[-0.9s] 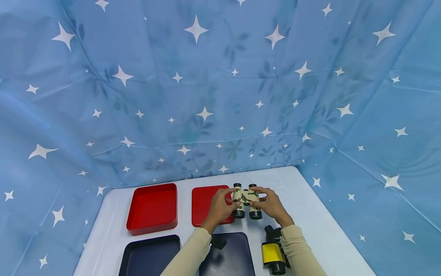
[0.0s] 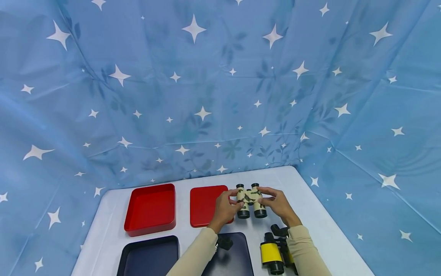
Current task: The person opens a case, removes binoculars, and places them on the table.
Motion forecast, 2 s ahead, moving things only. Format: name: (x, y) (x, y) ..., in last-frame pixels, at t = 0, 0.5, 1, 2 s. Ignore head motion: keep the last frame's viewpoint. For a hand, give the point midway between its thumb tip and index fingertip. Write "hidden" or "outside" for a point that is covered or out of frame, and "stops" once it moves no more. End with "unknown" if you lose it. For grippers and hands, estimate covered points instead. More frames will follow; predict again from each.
left hand: (244, 197) (248, 200) (250, 200) (251, 204)

